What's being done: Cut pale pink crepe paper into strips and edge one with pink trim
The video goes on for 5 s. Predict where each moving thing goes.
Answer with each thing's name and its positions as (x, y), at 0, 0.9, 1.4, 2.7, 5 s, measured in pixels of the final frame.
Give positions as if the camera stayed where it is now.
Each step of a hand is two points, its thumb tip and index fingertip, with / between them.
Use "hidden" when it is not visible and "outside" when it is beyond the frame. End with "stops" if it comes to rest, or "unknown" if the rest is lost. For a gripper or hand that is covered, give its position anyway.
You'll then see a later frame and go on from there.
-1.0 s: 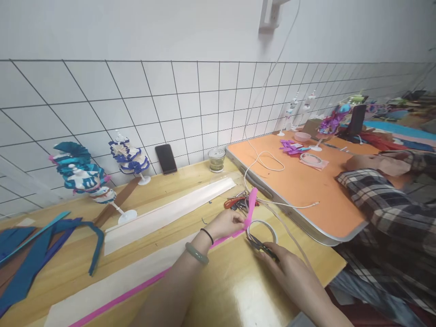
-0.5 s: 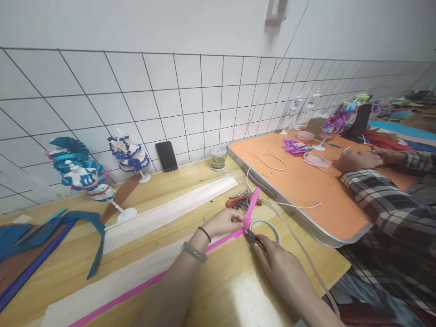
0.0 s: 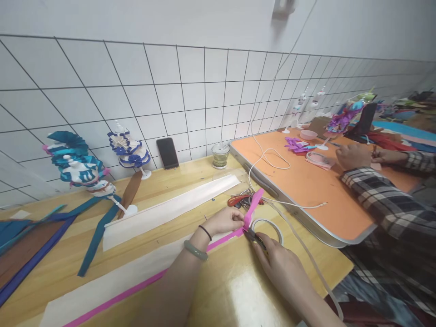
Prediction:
black thread snips: (254, 237) (248, 234) (249, 234) (281, 238) (269, 233)
short piece of bright pink trim: (253, 206) (250, 205) (249, 204) (237, 200) (37, 262)
left hand: (246, 225)/(248, 226) (244, 224)/(247, 226) (244, 224)/(247, 226) (226, 214)/(228, 212) (47, 284)/(45, 288)
right hand: (258, 245)/(256, 238) (253, 242)/(254, 235) (255, 242)/(253, 231) (284, 247)/(286, 238) (268, 241)/(268, 230)

